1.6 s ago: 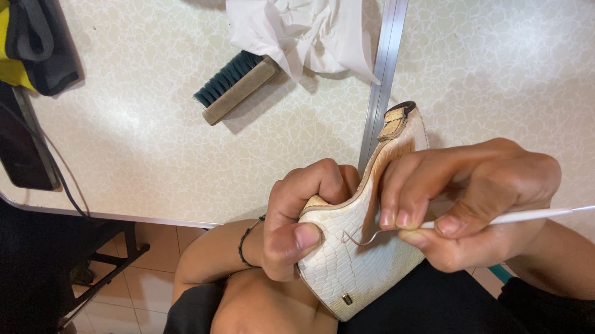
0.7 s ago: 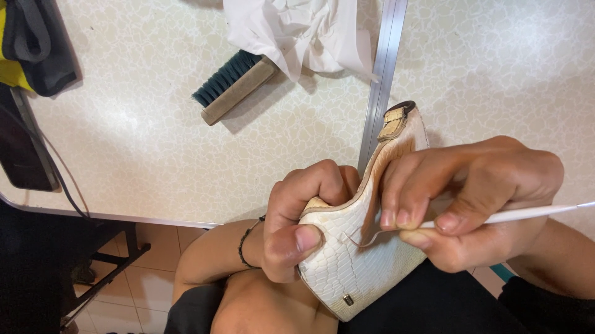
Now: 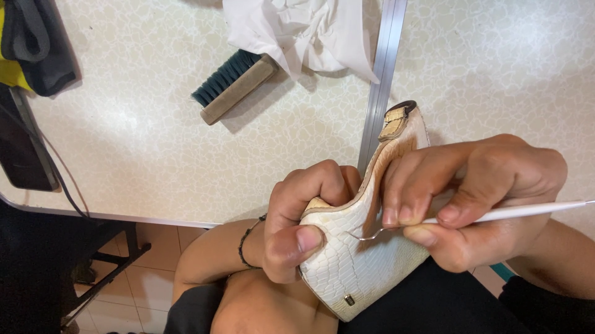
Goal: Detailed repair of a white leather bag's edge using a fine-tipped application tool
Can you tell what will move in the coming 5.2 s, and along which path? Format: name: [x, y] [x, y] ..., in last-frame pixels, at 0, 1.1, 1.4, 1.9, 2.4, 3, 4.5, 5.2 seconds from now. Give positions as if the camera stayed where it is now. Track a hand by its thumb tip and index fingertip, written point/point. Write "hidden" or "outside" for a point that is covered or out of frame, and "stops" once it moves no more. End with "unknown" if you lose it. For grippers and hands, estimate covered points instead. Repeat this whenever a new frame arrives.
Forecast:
right hand: [400, 231]/[459, 226] [407, 231]/[458, 221] [406, 225]/[456, 216] [409, 228]/[453, 216] [408, 226]/[454, 217] [412, 229]/[454, 216] [411, 227]/[458, 218] [412, 227]/[453, 216]

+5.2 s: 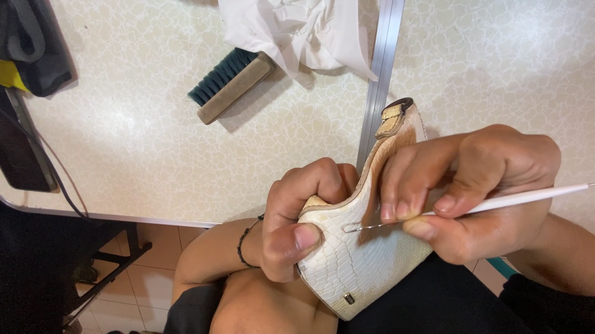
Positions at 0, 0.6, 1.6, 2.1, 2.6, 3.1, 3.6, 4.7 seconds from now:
white-handled metal hook pick: [482, 206] [482, 204] [472, 207] [480, 206] [486, 202] [486, 227] [484, 244] [482, 242]
right hand: [410, 226]/[452, 215] [417, 235]/[452, 213] [403, 247]/[435, 227] [411, 245]/[435, 226] [401, 219]/[394, 200] [414, 241]/[392, 231] [400, 251]/[385, 248] [399, 248]/[381, 245]

